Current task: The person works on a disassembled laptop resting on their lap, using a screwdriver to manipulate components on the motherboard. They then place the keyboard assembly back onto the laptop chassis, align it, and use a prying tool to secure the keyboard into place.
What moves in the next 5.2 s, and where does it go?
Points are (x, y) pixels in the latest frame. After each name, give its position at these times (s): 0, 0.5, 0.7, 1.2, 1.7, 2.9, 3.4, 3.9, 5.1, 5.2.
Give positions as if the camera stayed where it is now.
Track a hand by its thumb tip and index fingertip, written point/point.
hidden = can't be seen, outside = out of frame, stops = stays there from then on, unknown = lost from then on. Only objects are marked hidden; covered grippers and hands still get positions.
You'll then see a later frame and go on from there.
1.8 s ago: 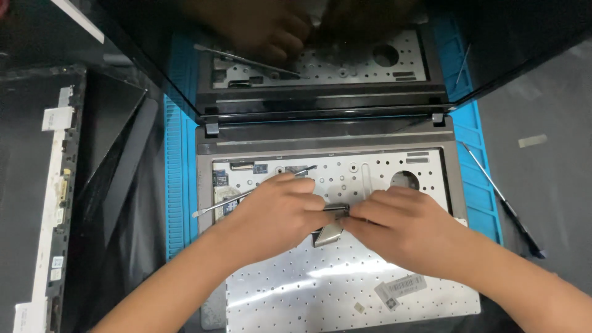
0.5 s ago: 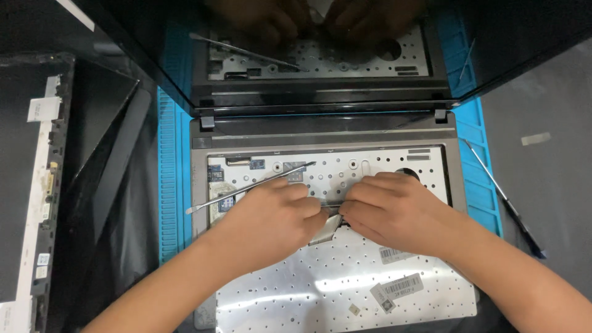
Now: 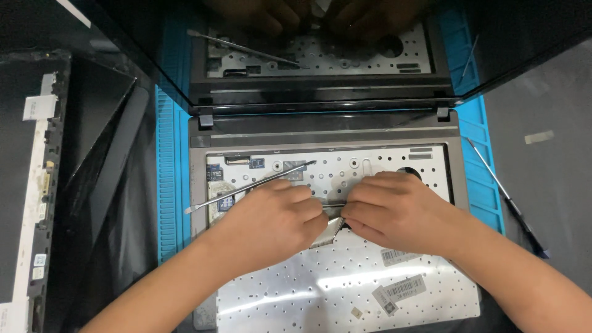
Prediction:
left hand: (306, 232)/(304, 231) (303, 228)/(305, 224) (303, 229)/(303, 227) (302, 230)/(302, 231) (303, 230)/(299, 232) (300, 229)/(297, 229) (301, 236)/(292, 234) (313, 254)/(298, 235) (317, 258)/(315, 215) (316, 254)/(317, 215)

